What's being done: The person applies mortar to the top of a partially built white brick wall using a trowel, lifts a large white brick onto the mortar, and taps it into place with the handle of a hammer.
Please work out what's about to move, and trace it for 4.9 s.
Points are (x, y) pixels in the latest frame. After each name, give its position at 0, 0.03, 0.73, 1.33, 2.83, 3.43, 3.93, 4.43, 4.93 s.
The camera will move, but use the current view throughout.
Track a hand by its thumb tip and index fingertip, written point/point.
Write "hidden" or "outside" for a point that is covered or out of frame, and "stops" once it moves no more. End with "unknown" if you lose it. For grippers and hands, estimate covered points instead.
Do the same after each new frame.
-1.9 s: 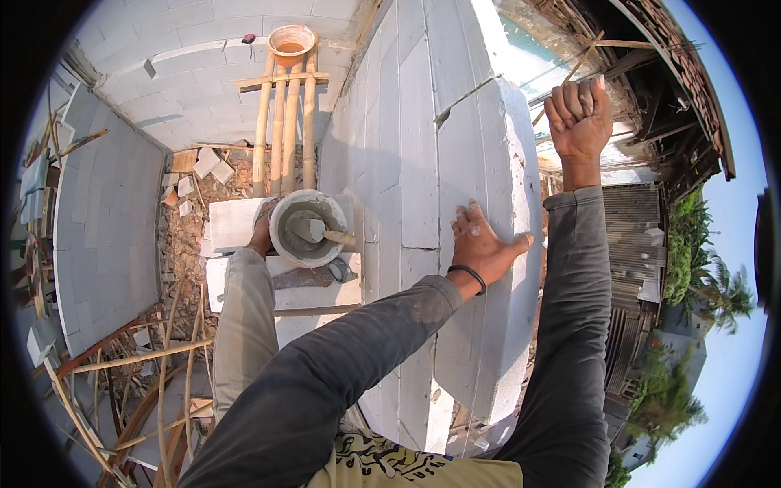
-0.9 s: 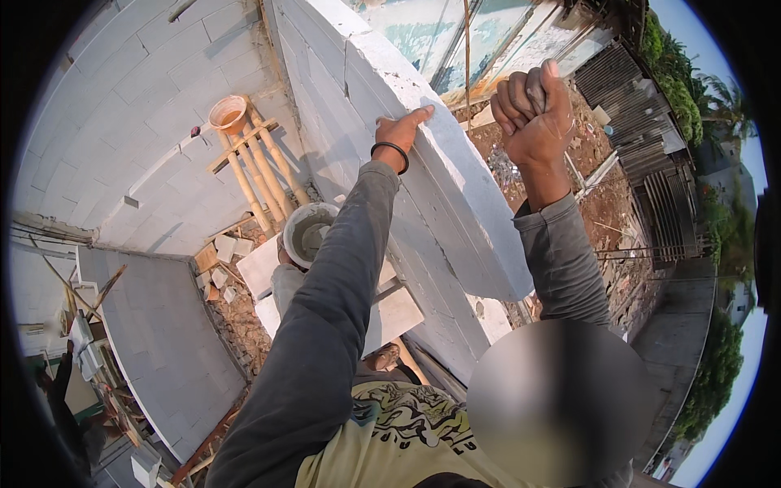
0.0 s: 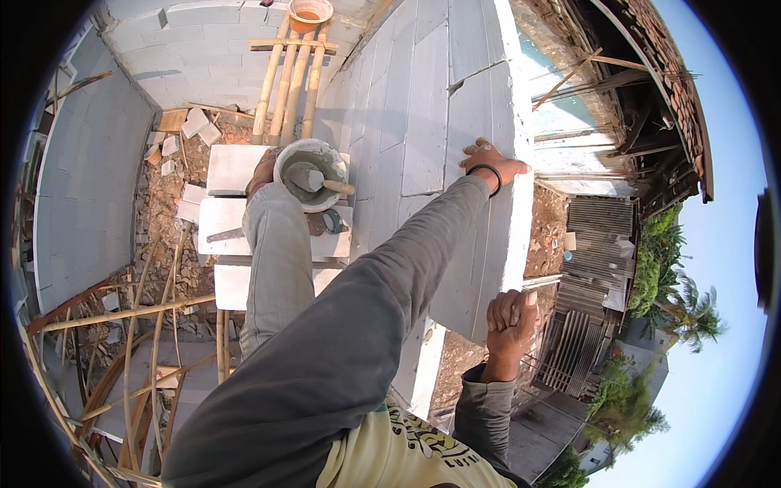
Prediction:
left hand: (525, 172)/(473, 144) (524, 172)/(472, 144) (409, 156)/(382, 115) (280, 229)/(257, 207) (294, 258)/(271, 219) (535, 212)/(543, 166) (518, 205)/(527, 163) (519, 186)/(528, 148) (515, 176)/(517, 134)
right hand: (531, 295)/(513, 319) (510, 311)/(494, 336) (339, 375)/(339, 377) (360, 343)/(354, 352) (350, 348)/(343, 356) (343, 358)/(335, 365) (336, 373)/(325, 375) (321, 380)/(310, 379) (322, 400)/(310, 397)

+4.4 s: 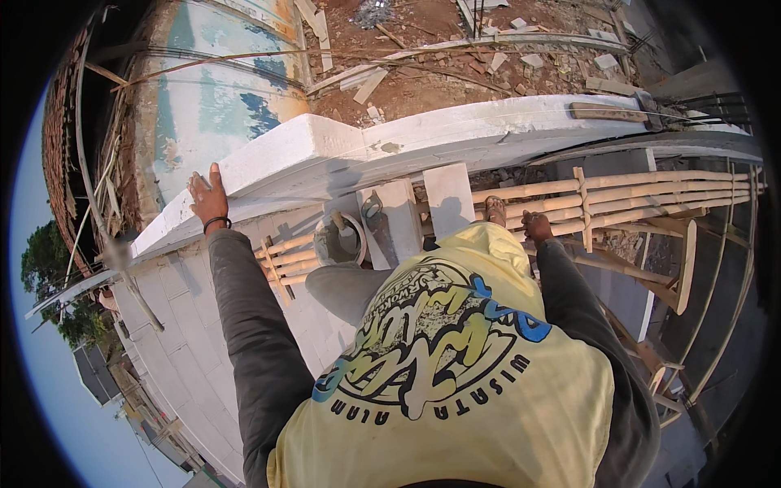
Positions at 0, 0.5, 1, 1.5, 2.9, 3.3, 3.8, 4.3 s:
wooden-handled hammer: (620, 115) (620, 115) (615, 105) (620, 147) (370, 177) (370, 173) (378, 193) (397, 182)
left hand: (215, 165)/(194, 172) (215, 167)/(196, 180) (226, 161)/(205, 176) (237, 154)/(205, 172) unknown
right hand: (523, 209)/(523, 221) (545, 212)/(542, 224) (613, 123)/(622, 94) (619, 132)/(612, 129) (356, 165)/(365, 172) (359, 163)/(364, 168) (361, 168)/(365, 175) (387, 168)/(390, 179)

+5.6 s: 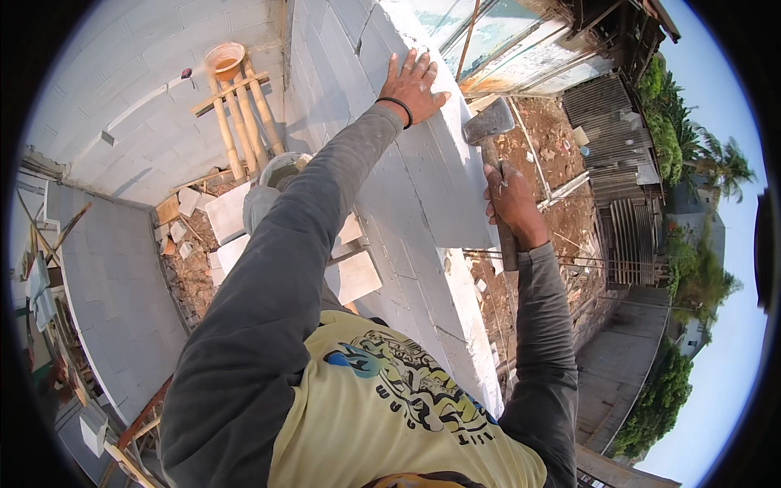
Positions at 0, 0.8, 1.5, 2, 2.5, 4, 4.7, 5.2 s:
wooden-handled hammer: (494, 165) (452, 46) (452, 41) (440, 26) (494, 80) (428, 357) (358, 388) hidden
left hand: (446, 95)/(433, 63) (443, 76)/(398, 80) (443, 75)/(397, 79) (440, 77)/(402, 84) (428, 60)/(392, 77) (456, 105)/(417, 92) (475, 140)/(442, 120) (475, 266)/(473, 268)
right hand: (487, 170)/(491, 180) (454, 52)/(468, 58) (453, 50)/(463, 59) (442, 34)/(453, 43) (489, 87)/(495, 100) (423, 373)/(431, 366) (350, 386)/(347, 391) (385, 366)/(383, 370)

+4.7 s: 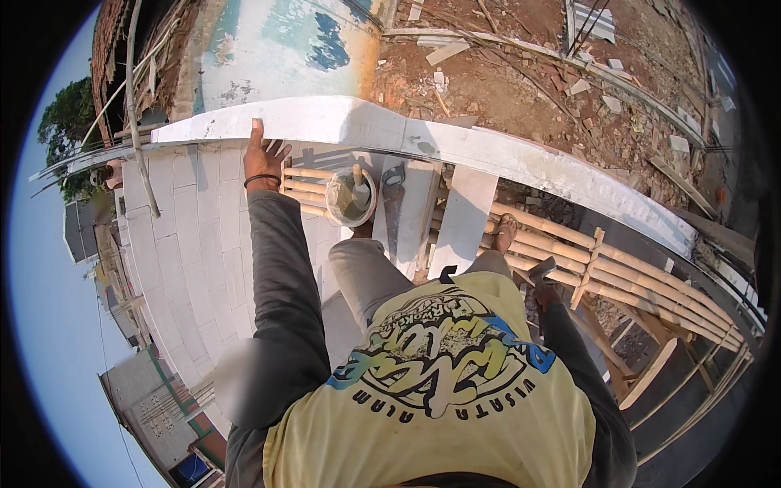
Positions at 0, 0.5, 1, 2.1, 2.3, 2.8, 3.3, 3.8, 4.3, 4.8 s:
wooden-handled hammer: (542, 285) hidden hidden (541, 262) (540, 271) (534, 264) (537, 291) (531, 323) (537, 277) (551, 289)
left hand: (257, 123)/(262, 126) (370, 169)/(391, 156) (371, 233)/(386, 227) (301, 155)/(287, 150) (301, 155)/(286, 150) (302, 164)/(285, 158) (287, 161)/(261, 152) (280, 252)/(270, 255) (371, 279)/(356, 286) (346, 215)/(330, 216)
right hand: (532, 291)/(535, 297) (535, 252)/(538, 257) (531, 225)/(535, 229) (529, 251)/(531, 254) (530, 257)/(532, 260) (532, 300)/(534, 302) (527, 304)/(530, 307) (524, 333)/(526, 325) (532, 292)/(535, 287) (547, 270)/(549, 265)

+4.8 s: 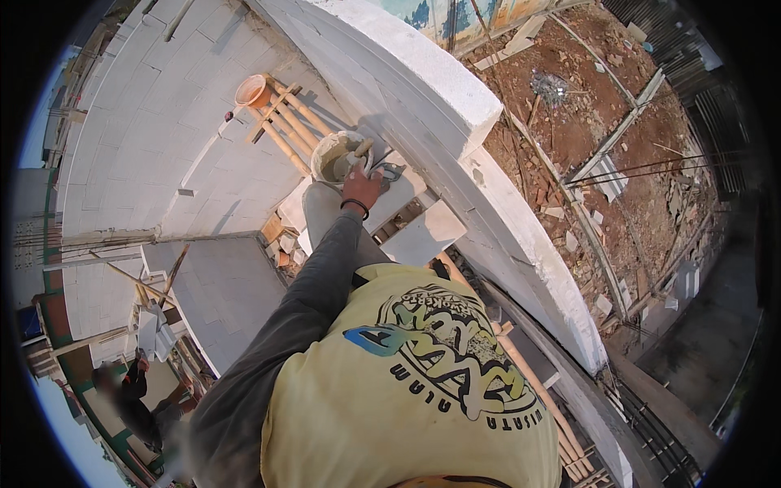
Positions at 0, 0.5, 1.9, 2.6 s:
wooden-handled hammer: (475, 349) (493, 369) (589, 329) hidden
left hand: (381, 170)/(362, 158) (411, 67)/(399, 46) (400, 78)/(385, 49) (320, 199)/(299, 193)
right hand: (479, 332)/(481, 330) (484, 360)/(483, 362) (599, 331)/(582, 338) (386, 175)/(389, 171)

